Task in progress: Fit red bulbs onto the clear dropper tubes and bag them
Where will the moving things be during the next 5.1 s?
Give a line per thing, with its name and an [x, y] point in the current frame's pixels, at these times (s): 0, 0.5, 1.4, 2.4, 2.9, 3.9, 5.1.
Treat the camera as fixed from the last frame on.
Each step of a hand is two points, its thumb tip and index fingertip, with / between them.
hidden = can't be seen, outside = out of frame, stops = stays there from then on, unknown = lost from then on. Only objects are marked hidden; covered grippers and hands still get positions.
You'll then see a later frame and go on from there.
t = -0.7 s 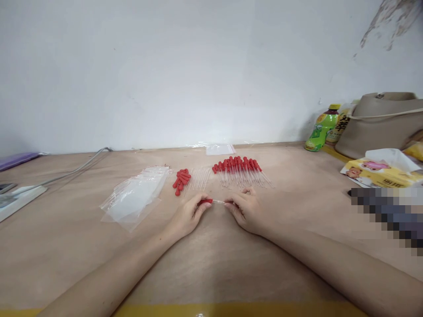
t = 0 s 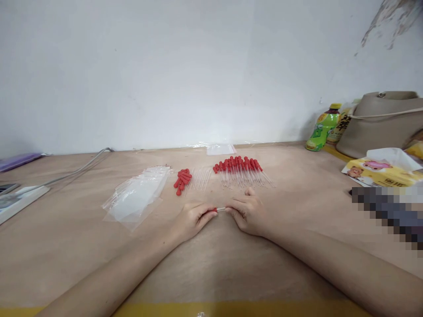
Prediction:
red rubber bulb: [213, 210] [208, 204] [210, 208] [251, 165] hidden hidden hidden
red rubber bulb: [178, 183] [178, 183] [178, 183] [178, 183] [178, 183] [205, 206] [209, 202]
left hand: [216, 213]/[218, 212] [213, 207]/[214, 205] [215, 212]/[216, 209] [211, 208]/[216, 202] [197, 194]/[199, 194] [203, 208]/[211, 201] [211, 204]/[214, 203]
right hand: [229, 208]/[227, 212] [232, 203]/[230, 207] [228, 206]/[230, 213] [245, 168]/[248, 173] [206, 185]/[207, 181] [222, 200]/[228, 200] [229, 202]/[229, 206]

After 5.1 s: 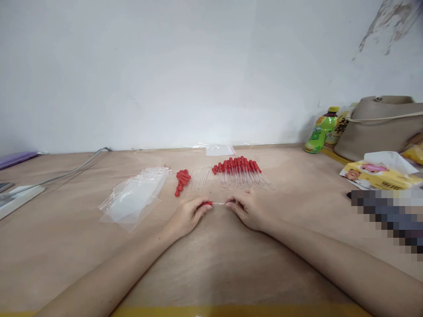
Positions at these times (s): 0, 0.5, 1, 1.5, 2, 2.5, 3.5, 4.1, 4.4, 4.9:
red rubber bulb: [208, 203] [209, 208] [206, 207] [208, 213] [207, 211] [230, 172] hidden hidden hidden hidden
clear dropper tube: [222, 203] [223, 207] [222, 206] [223, 211] [221, 209] [236, 185] hidden hidden hidden hidden
red rubber bulb: hidden hidden hidden [178, 192] [178, 192] [178, 192] hidden [179, 187] [179, 189] [204, 202]
left hand: [210, 206]/[213, 204] [212, 211]/[214, 210] [212, 210]/[213, 209] [215, 216]/[217, 214] [213, 214]/[216, 211] [210, 210]/[215, 205] [199, 200]/[202, 198] [181, 189]/[177, 187] [179, 190]/[173, 187] [205, 204]/[209, 202]
right hand: [228, 203]/[228, 207] [228, 205]/[228, 208] [228, 206]/[225, 209] [227, 209]/[229, 216] [222, 209]/[226, 220] [231, 178]/[236, 187] [203, 182]/[204, 182] [225, 204]/[223, 205] [231, 203]/[234, 197] [234, 198]/[237, 200]

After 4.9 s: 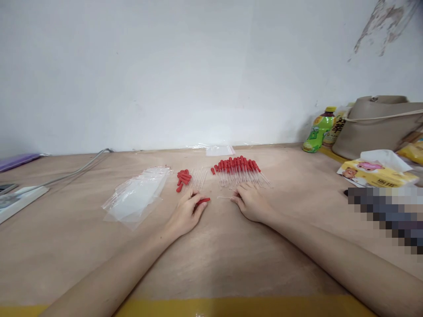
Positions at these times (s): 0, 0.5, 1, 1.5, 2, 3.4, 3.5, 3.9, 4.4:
red rubber bulb: [204, 201] [205, 201] [209, 207] [206, 206] [208, 209] [214, 162] [215, 164] [216, 167] hidden
clear dropper tube: [228, 198] [223, 201] [222, 205] [223, 204] [224, 208] [219, 176] [219, 177] hidden hidden
left hand: [206, 203]/[210, 201] [209, 202]/[211, 202] [211, 208]/[215, 209] [212, 209]/[213, 206] [215, 212]/[215, 211] [211, 213]/[217, 203] [211, 213]/[217, 203] [211, 213]/[217, 203] [205, 205]/[208, 204]
right hand: [234, 197]/[236, 199] [230, 200]/[231, 203] [230, 203]/[229, 208] [228, 205]/[227, 207] [227, 206]/[227, 211] [217, 171]/[220, 175] [215, 170]/[220, 172] [214, 171]/[219, 174] [202, 181]/[203, 183]

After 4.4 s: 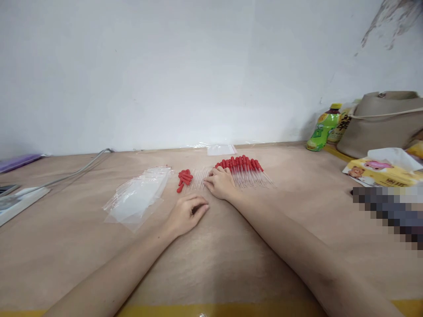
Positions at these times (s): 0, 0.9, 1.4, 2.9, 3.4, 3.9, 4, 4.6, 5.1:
red rubber bulb: [180, 188] [183, 187] [204, 205] [210, 208] [208, 205] [209, 213] [209, 213] [223, 182] [219, 164]
clear dropper tube: hidden [226, 192] [236, 195] [224, 205] [224, 203] [224, 210] [224, 210] [235, 188] hidden
left hand: [207, 205]/[210, 204] [184, 190]/[182, 191] [208, 207]/[210, 204] [213, 210]/[215, 210] [212, 207]/[214, 204] [215, 215]/[216, 211] [216, 216]/[217, 212] [212, 208]/[215, 197] [211, 208]/[215, 205]
right hand: [204, 181]/[205, 183] [223, 199]/[228, 194] [234, 196]/[238, 198] [231, 202]/[228, 206] [231, 202]/[229, 204] [229, 209]/[229, 214] [227, 209]/[230, 216] [236, 189]/[237, 196] [221, 169]/[223, 174]

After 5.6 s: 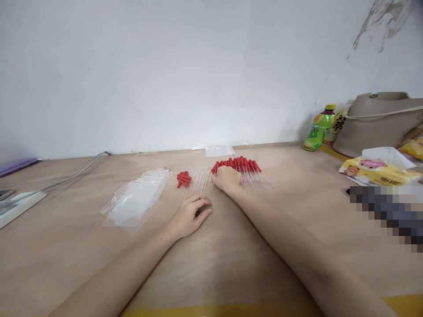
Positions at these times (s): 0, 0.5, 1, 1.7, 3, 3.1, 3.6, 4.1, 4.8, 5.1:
red rubber bulb: hidden hidden [180, 183] [184, 186] [209, 205] [209, 207] [213, 211] [208, 205] [208, 210] [209, 211]
clear dropper tube: hidden hidden [208, 192] [231, 206] [224, 205] [224, 207] [224, 209] [225, 203] [224, 209] [224, 209]
left hand: [210, 210]/[214, 206] [189, 192]/[188, 188] [181, 188]/[185, 182] [185, 188]/[188, 186] [212, 208]/[214, 205] [213, 209]/[215, 207] [215, 214]/[219, 214] [212, 208]/[214, 205] [214, 214]/[215, 211] [214, 214]/[216, 212]
right hand: [214, 173]/[218, 176] [206, 179]/[209, 182] [208, 197]/[207, 196] [231, 211]/[238, 211] [228, 207]/[222, 205] [228, 208]/[221, 206] [228, 208]/[221, 209] [233, 204]/[229, 205] [229, 207]/[231, 215] [227, 207]/[231, 216]

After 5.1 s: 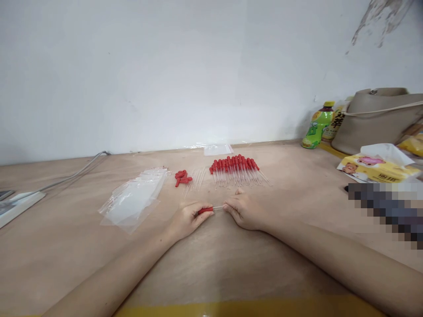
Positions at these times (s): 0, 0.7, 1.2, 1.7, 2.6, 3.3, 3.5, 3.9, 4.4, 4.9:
red rubber bulb: [206, 210] [222, 167] [213, 167] hidden hidden hidden hidden hidden hidden hidden
clear dropper tube: [221, 208] [227, 177] hidden hidden hidden hidden hidden hidden hidden hidden
red rubber bulb: hidden [187, 180] [187, 180] [187, 180] [195, 186] [208, 198] [208, 198] [208, 200] stops
clear dropper tube: hidden hidden hidden [203, 180] [222, 188] [222, 197] [221, 198] stops
left hand: [212, 213]/[214, 210] [205, 204]/[205, 202] [204, 204]/[205, 202] [185, 182]/[186, 179] [192, 189]/[199, 185] [210, 199]/[214, 197] [210, 200]/[213, 198] [210, 203]/[213, 200] [212, 203]/[213, 197] [213, 206]/[214, 202]
right hand: [225, 206]/[229, 214] [226, 174]/[228, 183] [212, 172]/[216, 175] [204, 179]/[207, 180] [226, 190]/[226, 193] [230, 200]/[223, 198] [229, 200]/[223, 198] [226, 200]/[221, 202] [227, 198]/[223, 197] [228, 199]/[227, 203]

